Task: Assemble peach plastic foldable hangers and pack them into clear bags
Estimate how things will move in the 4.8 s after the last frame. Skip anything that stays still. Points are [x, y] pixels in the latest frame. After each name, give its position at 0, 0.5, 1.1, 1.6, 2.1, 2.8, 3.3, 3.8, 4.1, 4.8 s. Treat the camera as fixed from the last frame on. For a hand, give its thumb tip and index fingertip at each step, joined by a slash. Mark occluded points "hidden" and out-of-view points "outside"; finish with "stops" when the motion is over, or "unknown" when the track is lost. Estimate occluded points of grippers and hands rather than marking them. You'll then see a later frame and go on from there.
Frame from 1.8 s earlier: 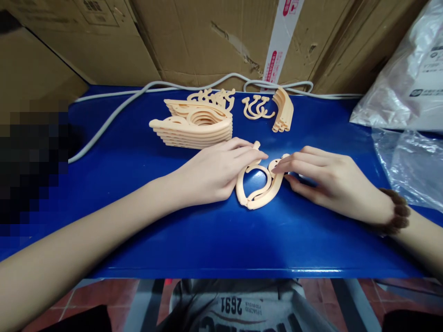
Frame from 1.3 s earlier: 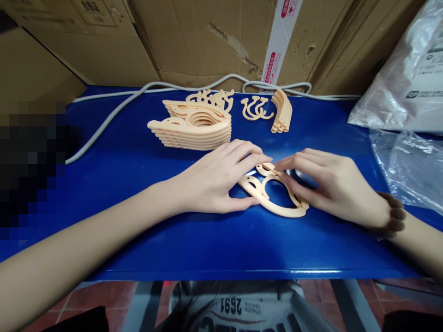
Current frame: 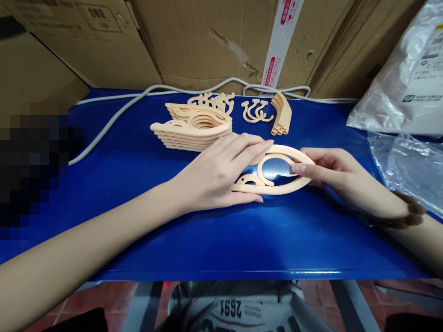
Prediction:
folded peach plastic hanger: [271, 170] [227, 100] [195, 114] stops
left hand: [260, 198]/[275, 146] [224, 134]/[219, 58] [184, 120]/[194, 85] [193, 131]/[197, 92] [192, 133]/[196, 88] [192, 132]/[196, 87] [194, 132]/[196, 88] [193, 133]/[197, 88] [190, 125]/[188, 70] [255, 187]/[260, 162]
right hand: [290, 167]/[293, 177] [285, 179]/[278, 165] [278, 197]/[264, 174] [278, 194]/[265, 174] [278, 194]/[265, 174] [278, 193]/[265, 174] [278, 193]/[265, 174] [278, 193]/[264, 175] [278, 193]/[265, 174] [289, 165]/[281, 152]

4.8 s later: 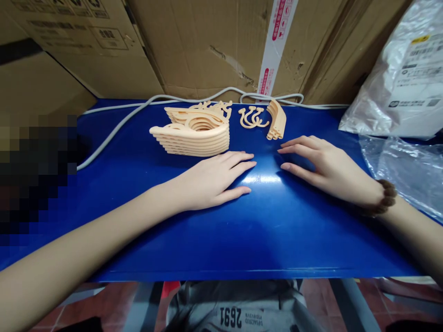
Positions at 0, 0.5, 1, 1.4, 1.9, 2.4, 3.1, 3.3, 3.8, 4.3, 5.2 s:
curved peach hanger arm: hidden hidden [281, 117] [285, 116] [295, 116] [264, 189] [269, 184] [269, 185] [271, 186] [271, 187] [267, 186]
curved peach hanger arm: hidden hidden [284, 116] [290, 116] [304, 116] [266, 184] [270, 179] [270, 177] [271, 177] [270, 178] [266, 179]
left hand: [251, 189]/[256, 165] [251, 188]/[255, 164] [252, 190]/[256, 164] [251, 189]/[255, 164] [252, 189]/[255, 164] [253, 190]/[250, 175] [247, 177]/[248, 170] [247, 176]/[252, 168] [250, 181]/[256, 173] [250, 188]/[258, 174] [244, 183]/[249, 178]
right hand: [283, 167]/[276, 155] [284, 115]/[295, 109] [275, 112]/[285, 104] [281, 114]/[287, 105] [293, 114]/[292, 100] [265, 196]/[255, 187] [271, 183]/[263, 175] [276, 180]/[266, 174] [277, 182]/[272, 177] [276, 183]/[280, 185] [270, 180]/[274, 176]

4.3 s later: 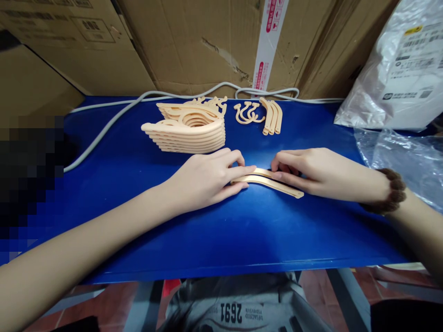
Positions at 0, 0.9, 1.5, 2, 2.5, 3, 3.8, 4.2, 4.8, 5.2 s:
curved peach hanger arm: [268, 183] [264, 181] [263, 181] [263, 182] [260, 184] [270, 185] [270, 185] [270, 185] [266, 185] [269, 193]
peach plastic hanger hook: [254, 114] [254, 114] [250, 113] [250, 121] [257, 161] [257, 168] [268, 151] [267, 162] [277, 148] [277, 149]
left hand: [247, 184]/[255, 170] [241, 180]/[246, 174] [240, 180]/[246, 174] [240, 182]/[246, 176] [249, 177]/[253, 126] [239, 166]/[255, 145] [258, 179]/[245, 172] [262, 190]/[242, 187] [245, 187]/[237, 183] [248, 185]/[239, 182]
right hand: [273, 178]/[277, 180] [267, 176]/[271, 171] [250, 117]/[254, 120] [255, 137]/[259, 140] [271, 176]/[271, 177] [277, 177]/[278, 177] [273, 169]/[263, 135] [264, 173]/[265, 180] [276, 155]/[279, 158] [274, 156]/[281, 156]

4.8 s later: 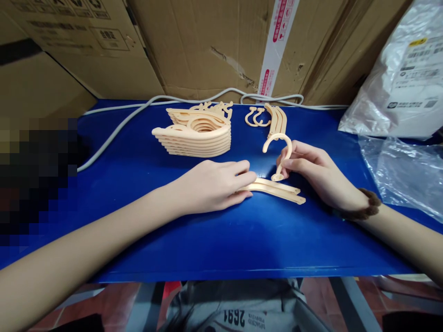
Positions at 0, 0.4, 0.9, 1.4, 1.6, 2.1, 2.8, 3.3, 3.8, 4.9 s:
curved peach hanger arm: [270, 190] [273, 198] [280, 184] [231, 195] [240, 185] [211, 175] [219, 177] [218, 177] [220, 178] [228, 176]
curved peach hanger arm: [269, 184] [268, 180] [279, 191] stops
peach plastic hanger hook: [282, 155] [282, 156] [286, 156] [285, 157] [283, 158] [284, 158] [282, 157] [282, 156] [270, 146] [272, 148]
left hand: [249, 192]/[241, 187] [252, 190]/[244, 187] [258, 172]/[250, 168] [252, 144]/[244, 169] [255, 170]/[242, 186] [240, 185]/[230, 183] [242, 178]/[241, 175] [242, 180]/[238, 175] [242, 177]/[239, 173] [250, 174]/[246, 174]
right hand: [281, 161]/[284, 165] [279, 162]/[286, 162] [281, 161]/[285, 158] [276, 165]/[284, 159] [277, 165]/[284, 160] [276, 165]/[283, 160] [275, 165]/[282, 158] [274, 165]/[283, 161] [264, 154]/[262, 135] [266, 157]/[262, 136]

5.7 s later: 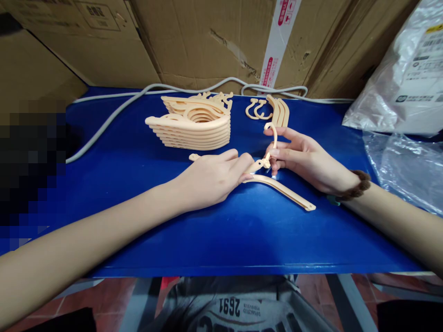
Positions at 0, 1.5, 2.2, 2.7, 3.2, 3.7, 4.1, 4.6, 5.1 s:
curved peach hanger arm: [227, 169] [222, 168] [223, 168] [223, 168] [223, 168] [216, 174] [210, 177] [220, 186] [217, 189]
curved peach hanger arm: [280, 187] [280, 187] [280, 187] [280, 187] [280, 187] [280, 187] [279, 190] [281, 178] [282, 177]
peach plastic hanger hook: [273, 146] [274, 146] [274, 147] [274, 148] [273, 150] [273, 151] [256, 138] [257, 139] [253, 145]
left hand: [253, 171]/[244, 171] [245, 166]/[242, 169] [246, 168]/[241, 173] [245, 168]/[239, 174] [246, 168]/[239, 175] [243, 173]/[250, 164] [240, 166]/[243, 160] [254, 164]/[252, 166] [251, 165]/[250, 169]
right hand: [267, 152]/[263, 133] [267, 153]/[263, 125] [269, 154]/[263, 125] [269, 154]/[261, 126] [268, 157]/[261, 127] [264, 160]/[264, 132] [254, 182]/[252, 148] [262, 172]/[258, 174] [269, 173]/[270, 184]

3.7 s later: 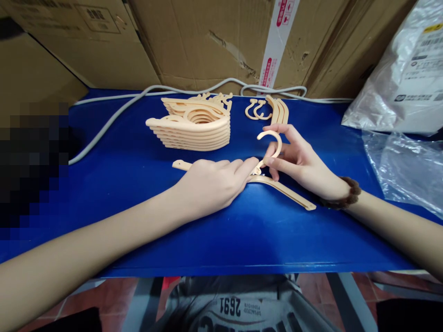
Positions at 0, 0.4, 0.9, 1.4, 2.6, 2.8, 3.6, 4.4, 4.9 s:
curved peach hanger arm: [216, 174] [211, 178] [220, 186] [217, 189] [217, 188] [218, 188] [223, 185] [227, 180] [228, 183]
curved peach hanger arm: [280, 187] [279, 190] [280, 178] [282, 177] [281, 179] [281, 179] [286, 172] [297, 167] [299, 165]
peach plastic hanger hook: [272, 151] [256, 138] [256, 139] [253, 145] [252, 145] [252, 145] [252, 139] [263, 134] [265, 135]
left hand: [243, 174]/[250, 164] [240, 167]/[243, 160] [254, 164]/[252, 166] [251, 166]/[249, 169] [253, 163]/[253, 163] [254, 164]/[253, 164] [256, 155]/[254, 160] [265, 151]/[266, 156] [268, 153]/[269, 157]
right hand: [264, 161]/[264, 133] [254, 182]/[252, 148] [262, 173]/[258, 174] [268, 173]/[270, 184] [258, 180]/[266, 184] [259, 179]/[265, 182] [257, 173]/[269, 179] [263, 165]/[270, 167] [268, 165]/[272, 168]

